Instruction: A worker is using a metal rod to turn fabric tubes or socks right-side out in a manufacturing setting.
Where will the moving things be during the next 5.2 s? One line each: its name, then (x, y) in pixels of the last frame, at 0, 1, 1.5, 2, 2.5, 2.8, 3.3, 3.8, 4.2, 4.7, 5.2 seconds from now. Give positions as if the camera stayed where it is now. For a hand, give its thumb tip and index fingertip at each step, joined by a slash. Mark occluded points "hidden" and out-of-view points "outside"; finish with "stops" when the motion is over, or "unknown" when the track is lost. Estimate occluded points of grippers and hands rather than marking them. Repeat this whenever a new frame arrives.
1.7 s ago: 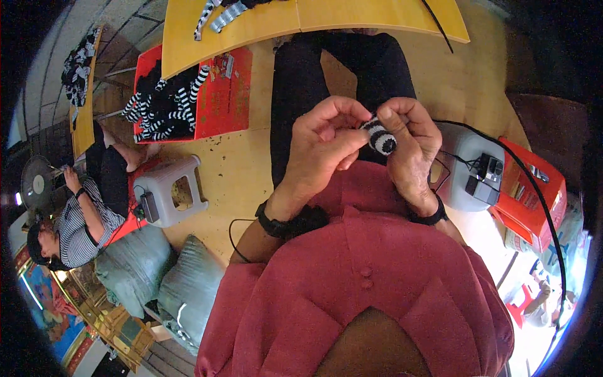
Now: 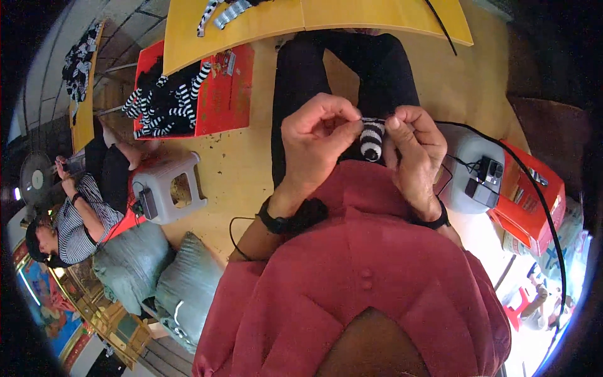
black-and-white striped knit tube: (372, 139) (366, 135) (368, 138) (372, 139) (370, 140) (374, 143) (371, 146) (365, 141) (360, 139) (371, 161) (376, 134)
left hand: (359, 127)/(352, 116) (351, 125)/(349, 117) (355, 134)/(351, 126) (357, 132)/(353, 126) (355, 127)/(351, 125) (356, 133)/(354, 130) (353, 146)/(350, 126) (358, 124)/(355, 111) (350, 125)/(350, 114) (352, 148)/(352, 132) (353, 127)/(350, 110)
right hand: (391, 121)/(389, 121) (382, 129)/(382, 115) (386, 131)/(387, 122) (386, 129)/(385, 120) (386, 129)/(386, 124) (385, 125)/(385, 119) (384, 125)/(384, 118) (389, 132)/(389, 123) (383, 130)/(385, 122) (381, 129)/(379, 123) (383, 112)/(376, 109)

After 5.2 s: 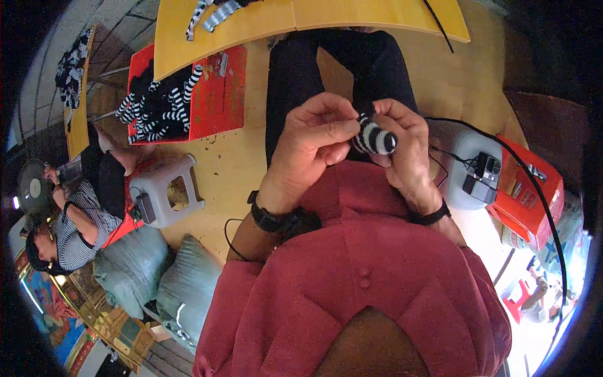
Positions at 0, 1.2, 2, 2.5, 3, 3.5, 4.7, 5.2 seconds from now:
black-and-white striped knit tube: (373, 137) (316, 93) (323, 94) (326, 94) (317, 90) (308, 76) (328, 131) (331, 135)
left hand: (349, 130)/(346, 112) (307, 64)/(316, 62) (353, 116)/(354, 98) (319, 113)/(352, 129) (374, 76)/(361, 105) (256, 13)/(310, 56) (313, 54)/(343, 83) (410, 138)/(378, 10)
right hand: (379, 113)/(373, 110) (339, 181)/(339, 109) (402, 191)/(337, 106) (414, 244)/(347, 163) (366, 206)/(339, 185) (350, 204)/(342, 92) (387, 220)/(324, 118) (386, 241)/(325, 204)

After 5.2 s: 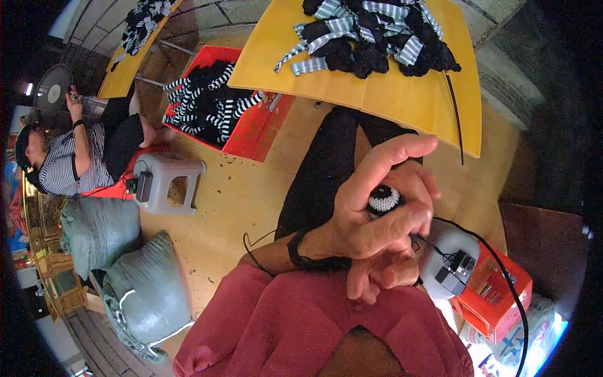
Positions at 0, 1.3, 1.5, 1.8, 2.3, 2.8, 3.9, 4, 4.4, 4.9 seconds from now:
black-and-white striped knit tube: (383, 201) (338, 115) (338, 114) (341, 114) (341, 120) (347, 131) (365, 175) (356, 180) (365, 176) (371, 177)
thin metal rod: (457, 117) (453, 100) (459, 108) (381, 171) (375, 174) (376, 176) (384, 200) (384, 206) (388, 221) (385, 221)
left hand: (426, 212)/(435, 151) (338, 96)/(369, 100) (328, 95)/(355, 106) (319, 91)/(348, 96) (326, 99)/(340, 99) (356, 121)/(354, 120) (363, 141)/(392, 149) (360, 138)/(395, 140) (348, 118)/(396, 168) (337, 141)/(393, 186)
right hand: (384, 278)/(353, 243) (457, 121)/(463, 116) (462, 133)/(464, 132) (403, 209)/(402, 196) (400, 213)/(398, 202) (398, 210)/(397, 199) (386, 221)/(385, 216) (385, 223)/(385, 217) (389, 228)/(388, 221) (385, 225)/(381, 220)

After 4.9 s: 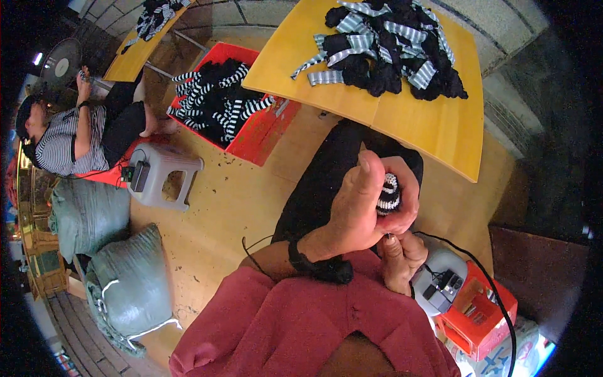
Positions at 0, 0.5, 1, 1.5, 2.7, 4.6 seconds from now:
black-and-white striped knit tube: (388, 193) (377, 178) (380, 167) (386, 172) (371, 182) (357, 193)
left hand: (363, 158)/(404, 203) (349, 129)/(388, 172) (403, 195)/(403, 205) (400, 187)/(404, 203) (403, 192)/(402, 193) (317, 156)/(376, 191)
right hand: (386, 239)/(381, 234) (385, 239)/(388, 232) (388, 231)/(379, 230) (392, 229)/(397, 214) (383, 234)/(378, 230) (374, 239)/(378, 231)

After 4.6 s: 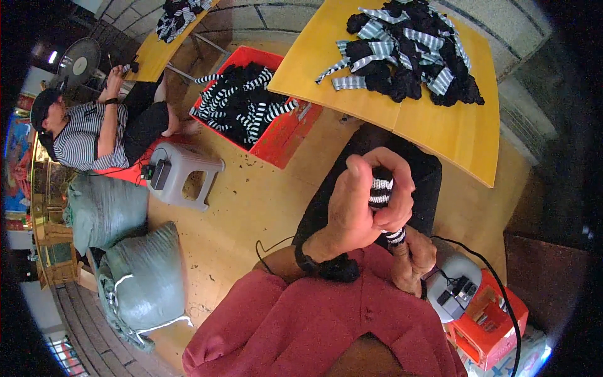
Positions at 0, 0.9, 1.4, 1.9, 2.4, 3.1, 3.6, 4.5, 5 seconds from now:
black-and-white striped knit tube: (382, 193) (387, 227) (389, 197) (375, 162) (390, 181) (382, 164) (373, 173) (383, 195) (378, 208)
left hand: (349, 155)/(402, 189) (376, 187)/(403, 139) (410, 215)/(423, 172) (388, 175)/(401, 160) (396, 194)/(421, 184) (380, 171)/(395, 182) (358, 153)/(359, 139) (352, 196)/(364, 175) (376, 209)/(382, 186)
right hand: (395, 239)/(399, 232) (391, 239)/(388, 237) (394, 243)/(383, 241) (396, 242)/(397, 231) (393, 237)/(392, 228) (386, 227)/(398, 190) (383, 238)/(395, 210) (393, 259)/(395, 227) (387, 257)/(403, 232)

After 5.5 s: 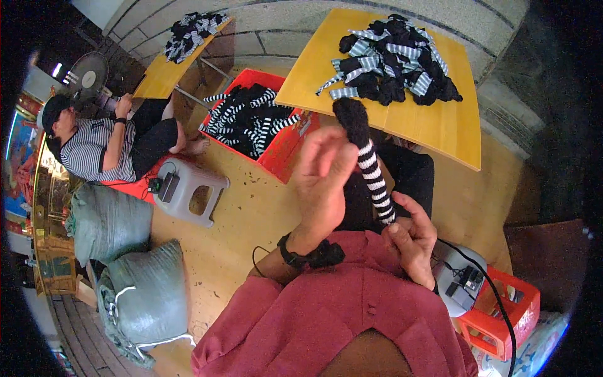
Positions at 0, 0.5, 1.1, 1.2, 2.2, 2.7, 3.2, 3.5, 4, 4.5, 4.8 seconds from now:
black-and-white striped knit tube: (367, 162) (371, 172) (371, 178) (379, 189) (372, 175) (370, 174) (388, 172) (385, 170) (376, 168) (391, 168) (382, 169)
left hand: (356, 150)/(349, 128) (359, 152)/(357, 140) (366, 150)/(376, 157) (383, 166)/(389, 180) (329, 146)/(323, 134) (338, 132)/(334, 115) (340, 164)/(340, 150) (349, 162)/(343, 140) (348, 135)/(343, 119) (346, 142)/(343, 137) (362, 155)/(350, 124)
right hand: (391, 227)/(395, 196) (390, 224)/(398, 196) (396, 223)/(402, 189) (399, 218)/(404, 183) (400, 229)/(401, 205) (404, 228)/(400, 202) (401, 226)/(406, 202) (399, 227)/(397, 204) (404, 226)/(401, 201) (400, 231)/(403, 206) (395, 230)/(395, 206)

